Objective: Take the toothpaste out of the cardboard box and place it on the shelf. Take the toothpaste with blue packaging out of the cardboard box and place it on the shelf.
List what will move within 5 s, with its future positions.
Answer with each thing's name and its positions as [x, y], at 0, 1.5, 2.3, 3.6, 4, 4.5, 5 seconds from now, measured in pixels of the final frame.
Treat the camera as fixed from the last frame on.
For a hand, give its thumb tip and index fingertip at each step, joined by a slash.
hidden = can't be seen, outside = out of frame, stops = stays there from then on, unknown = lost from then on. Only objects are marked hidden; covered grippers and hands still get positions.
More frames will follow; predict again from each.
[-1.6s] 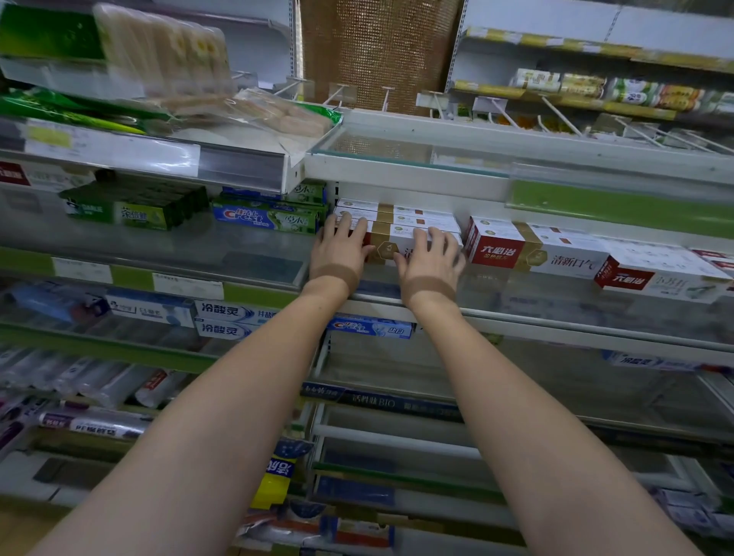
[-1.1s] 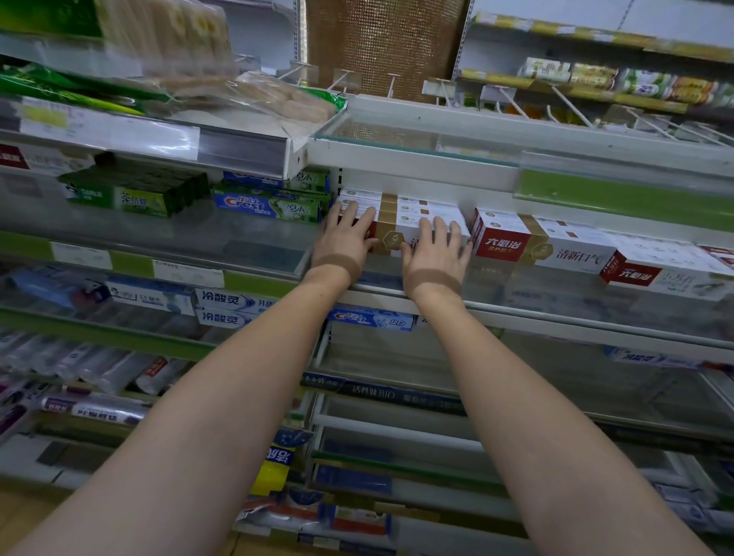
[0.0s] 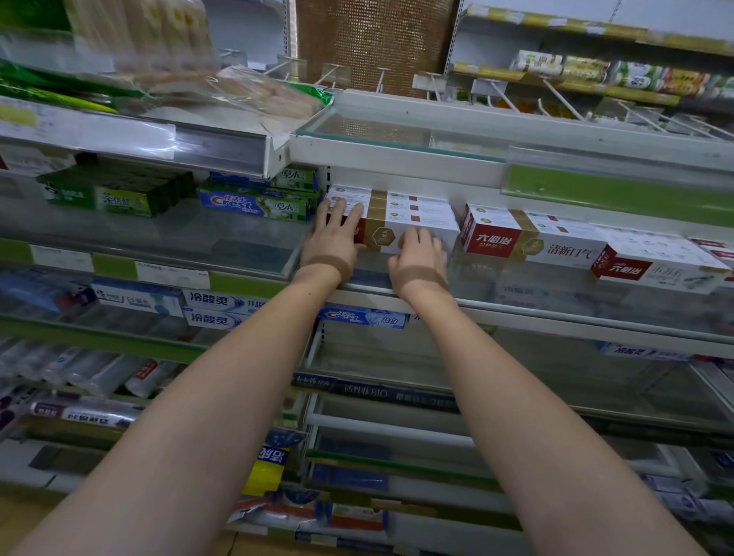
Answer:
left hand: [360, 242]/[356, 203] [353, 247]/[353, 246] [350, 363]/[343, 375] outside outside outside outside
right hand: [398, 251]/[402, 236] [402, 258]/[407, 236] [378, 384]/[373, 384] outside outside outside outside

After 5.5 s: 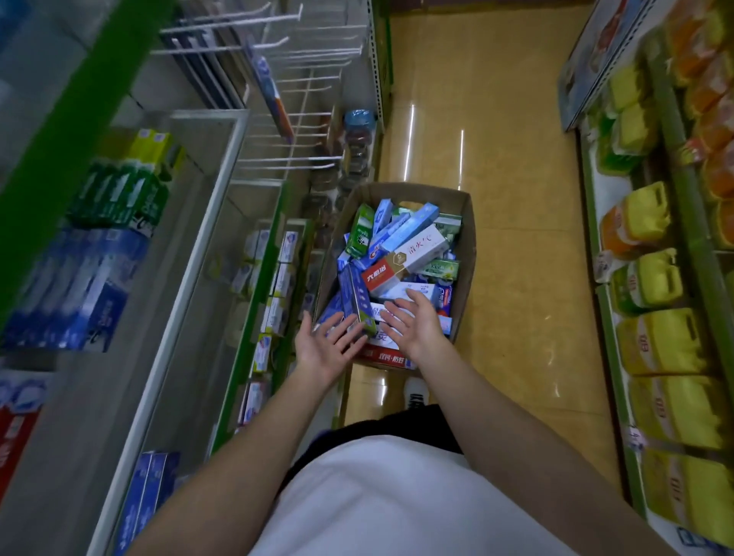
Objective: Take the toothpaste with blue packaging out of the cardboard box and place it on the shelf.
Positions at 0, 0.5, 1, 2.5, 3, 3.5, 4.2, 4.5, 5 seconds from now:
blue toothpaste box with green end: [357, 297] [357, 297] [356, 298] [299, 256] [251, 322] [116, 319] outside outside outside
left hand: [312, 309]/[347, 317] [316, 293]/[337, 306] [340, 294]/[347, 308] [289, 308]/[264, 285] [155, 398]/[200, 391] [59, 484]/[15, 491] outside outside unknown
right hand: [404, 291]/[391, 300] [369, 292]/[367, 302] [360, 313]/[366, 317] [286, 224]/[313, 214] [230, 299]/[260, 267] [84, 285]/[117, 231] outside outside outside

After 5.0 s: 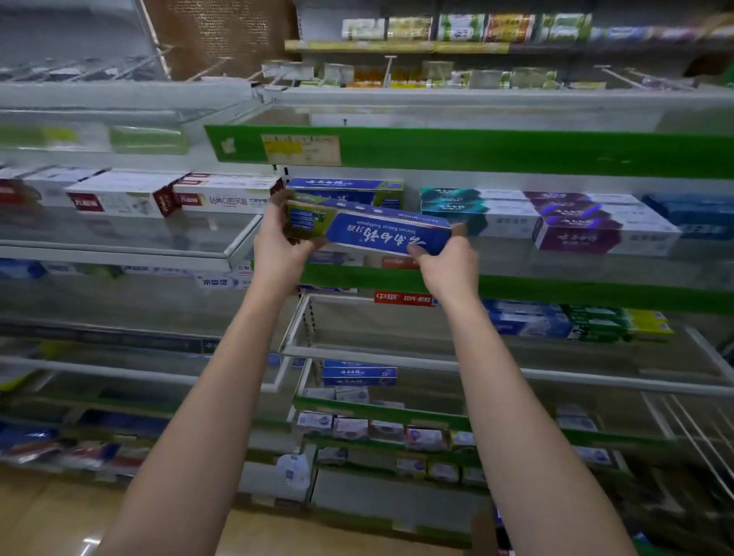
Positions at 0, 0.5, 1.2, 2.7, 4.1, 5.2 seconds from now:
blue toothpaste box with green end: [367, 227] [344, 229] [336, 214] [331, 202] [334, 204] [321, 203]
left hand: [324, 240]/[298, 195] [310, 242]/[286, 215] [358, 211]/[348, 194] [312, 214]/[315, 212] [336, 232]/[335, 208] [346, 223]/[348, 203]
right hand: [412, 243]/[435, 237] [388, 243]/[419, 222] [377, 218]/[414, 217] [365, 229]/[387, 208] [365, 233]/[388, 213] [382, 222]/[381, 220]

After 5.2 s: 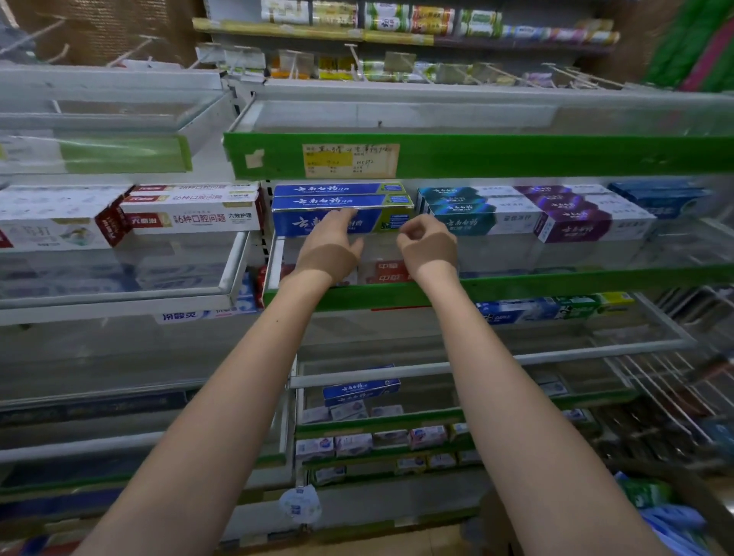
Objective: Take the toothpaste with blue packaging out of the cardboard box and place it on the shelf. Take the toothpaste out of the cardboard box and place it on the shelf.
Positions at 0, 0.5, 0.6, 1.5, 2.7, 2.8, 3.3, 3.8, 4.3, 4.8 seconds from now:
white, red and gold toothpaste box: hidden outside outside outside outside outside outside outside [603, 506] [525, 442]
left hand: [362, 236]/[357, 212] [457, 267]/[460, 273] [476, 294]/[476, 301] [627, 509]/[632, 514] [671, 544]/[660, 539] [676, 552]/[669, 545] outside/[615, 521] [628, 528]/[592, 514] [571, 456]/[556, 456] [459, 412]/[451, 421]
right hand: [404, 232]/[400, 229] [471, 281]/[472, 281] [485, 304]/[486, 305] [654, 549]/outside outside outside outside outside [672, 526]/outside [598, 455]/[604, 466]

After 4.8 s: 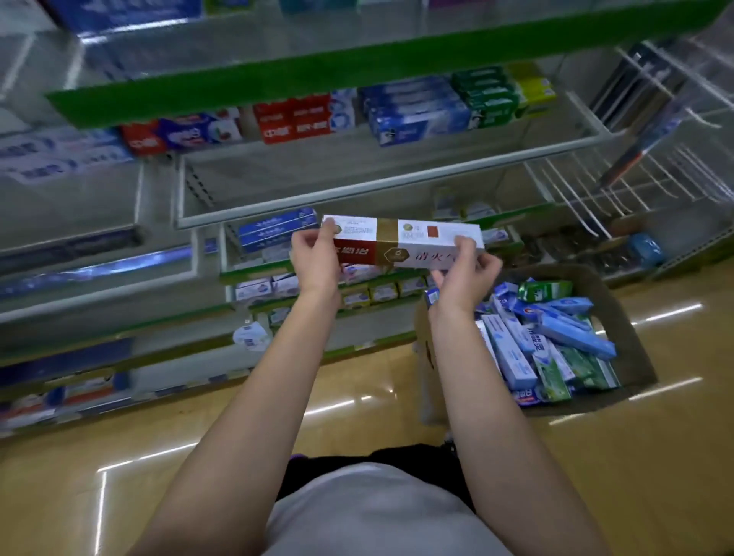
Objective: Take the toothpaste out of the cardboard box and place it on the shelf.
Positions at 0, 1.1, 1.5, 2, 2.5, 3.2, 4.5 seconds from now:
white, red and gold toothpaste box: [400, 243] [7, 216] outside outside outside outside outside
left hand: [330, 222]/[326, 233] outside outside outside outside outside outside
right hand: [456, 240]/[466, 251] [38, 188]/[33, 184] outside outside outside outside outside

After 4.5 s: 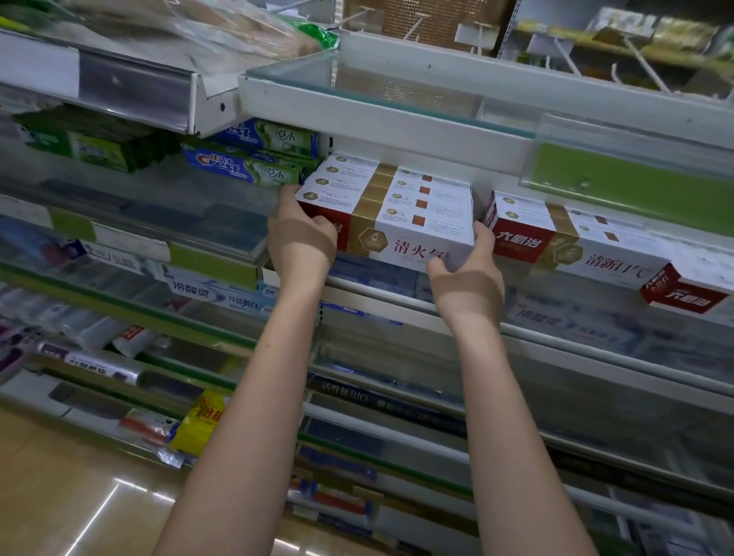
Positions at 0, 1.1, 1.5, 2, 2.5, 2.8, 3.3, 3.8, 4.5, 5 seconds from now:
white, red and gold toothpaste box: [384, 235] [324, 223] [324, 223] hidden hidden hidden hidden hidden hidden hidden
left hand: [309, 219]/[298, 189] [626, 321]/[629, 340] outside outside outside outside outside outside outside outside
right hand: [438, 253]/[472, 219] [663, 330]/[660, 330] outside outside outside outside outside outside outside outside

